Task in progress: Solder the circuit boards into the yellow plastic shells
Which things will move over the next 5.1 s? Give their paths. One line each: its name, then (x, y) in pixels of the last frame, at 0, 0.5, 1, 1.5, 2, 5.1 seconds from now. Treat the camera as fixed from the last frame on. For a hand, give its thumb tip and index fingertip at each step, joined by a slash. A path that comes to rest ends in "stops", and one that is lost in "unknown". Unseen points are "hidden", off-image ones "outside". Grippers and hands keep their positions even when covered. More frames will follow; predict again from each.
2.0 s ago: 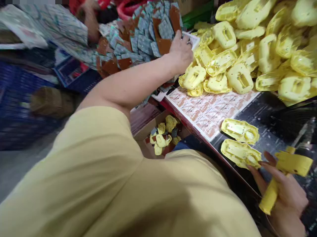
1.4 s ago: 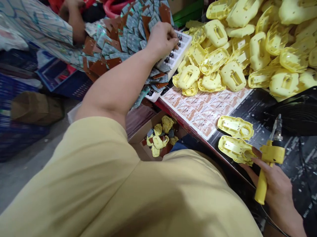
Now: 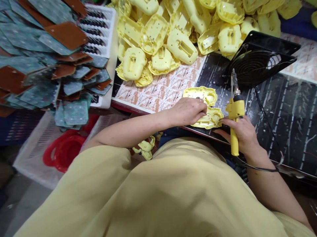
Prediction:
yellow soldering gun: (235, 117) (259, 134) (238, 151) (239, 151) (249, 147) (251, 109)
left hand: (201, 111)/(201, 114) (201, 112)/(201, 114) (201, 113)/(201, 115) (202, 113)/(201, 116) (202, 113)/(200, 116) (161, 47)/(168, 47)
right hand: (215, 127)/(218, 122) (241, 147)/(246, 131) (231, 153)/(233, 154) (230, 154)/(231, 155) (242, 150)/(249, 145) (227, 118)/(229, 112)

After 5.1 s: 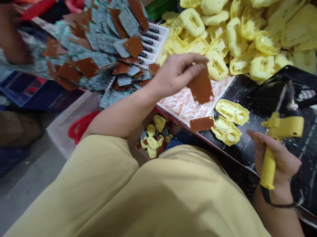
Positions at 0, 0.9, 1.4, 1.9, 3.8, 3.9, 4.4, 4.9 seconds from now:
yellow soldering gun: (275, 135) (274, 129) (295, 144) (299, 156) hidden (294, 142) (296, 153) (278, 152)
yellow plastic shell: (232, 112) (232, 112) (232, 112) (232, 112) (250, 110) stops
brown and green circuit board: (201, 84) (242, 130) (211, 112) hidden (204, 112) (204, 112) (205, 112) hidden
left hand: (206, 66)/(208, 65) (258, 110)/(251, 109) (245, 104)/(241, 105) (226, 107)/(228, 108) stops
right hand: (247, 137)/(252, 132) (240, 132)/(249, 133) (258, 139)/(262, 143) (281, 153)/(315, 142) unknown

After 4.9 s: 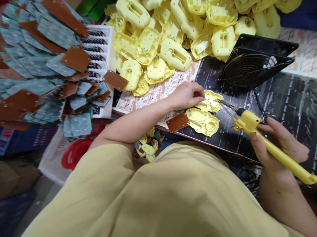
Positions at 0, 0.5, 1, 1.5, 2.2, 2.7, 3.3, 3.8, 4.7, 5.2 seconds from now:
yellow soldering gun: (255, 131) (240, 128) (240, 128) (241, 128) (278, 138) (292, 145) (286, 145) (259, 132) (226, 116) (228, 118)
yellow plastic shell: (203, 122) (203, 122) (203, 122) (203, 122) (203, 122) (203, 122) (149, 155) hidden hidden hidden
yellow plastic shell: (209, 101) (209, 101) (209, 101) (209, 101) (210, 101) (208, 102) (134, 153) hidden hidden hidden
yellow plastic shell: (158, 70) (158, 70) (158, 70) (158, 70) (158, 70) (158, 70) (158, 70) (163, 65) (202, 115) (203, 116)
left hand: (199, 98)/(202, 98) (198, 101)/(201, 102) (198, 101)/(201, 103) (198, 101)/(201, 103) (198, 101)/(201, 102) (207, 111)/(214, 98) (141, 154)/(151, 141) (164, 82)/(170, 61) (198, 124)/(206, 111) (198, 130)/(212, 115)
right hand: (246, 131)/(261, 121) (234, 129)/(237, 133) unknown

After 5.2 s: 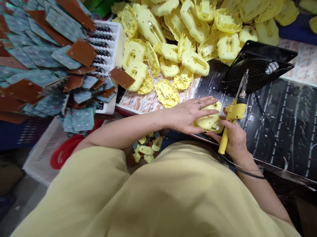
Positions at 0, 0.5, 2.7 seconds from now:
yellow soldering gun: (231, 117) (254, 125) (245, 121)
yellow plastic shell: (208, 115) (206, 87) (206, 101)
yellow plastic shell: (213, 128) (224, 123) (212, 127)
left hand: (202, 129)/(216, 114) (218, 76)/(207, 89) (120, 56)/(114, 58)
right hand: (210, 130)/(216, 123) (225, 133)/(238, 126) (222, 130)/(228, 122)

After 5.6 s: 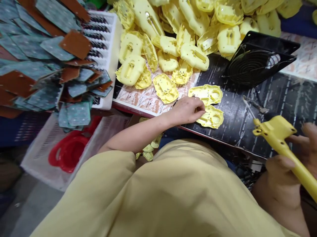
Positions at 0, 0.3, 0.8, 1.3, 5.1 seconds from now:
yellow soldering gun: (278, 142) (271, 140) (249, 138) (256, 139) hidden
left hand: (200, 111)/(202, 112) (200, 112)/(201, 114) (201, 112)/(200, 114) (201, 112)/(200, 114) (65, 44)/(70, 45)
right hand: (271, 150)/(301, 126) (270, 139)/(284, 125) (240, 139)/(246, 142) (248, 144)/(249, 143) unknown

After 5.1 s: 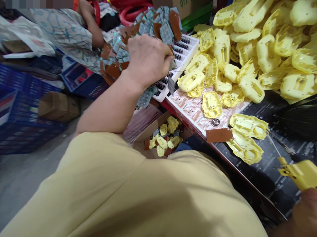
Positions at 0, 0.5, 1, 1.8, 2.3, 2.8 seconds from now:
yellow soldering gun: hidden hidden (303, 179) (278, 139) (267, 123) (287, 137)
yellow plastic shell: (249, 126) (249, 126) (249, 126) (249, 126) (246, 126) (259, 135)
brown and green circuit board: hidden hidden hidden (184, 70) (213, 110) (227, 131)
left hand: (170, 58)/(168, 57) (188, 55)/(189, 53) (186, 82)/(183, 80) (181, 49)/(182, 52) (250, 99)/(239, 98) (256, 128)/(256, 132)

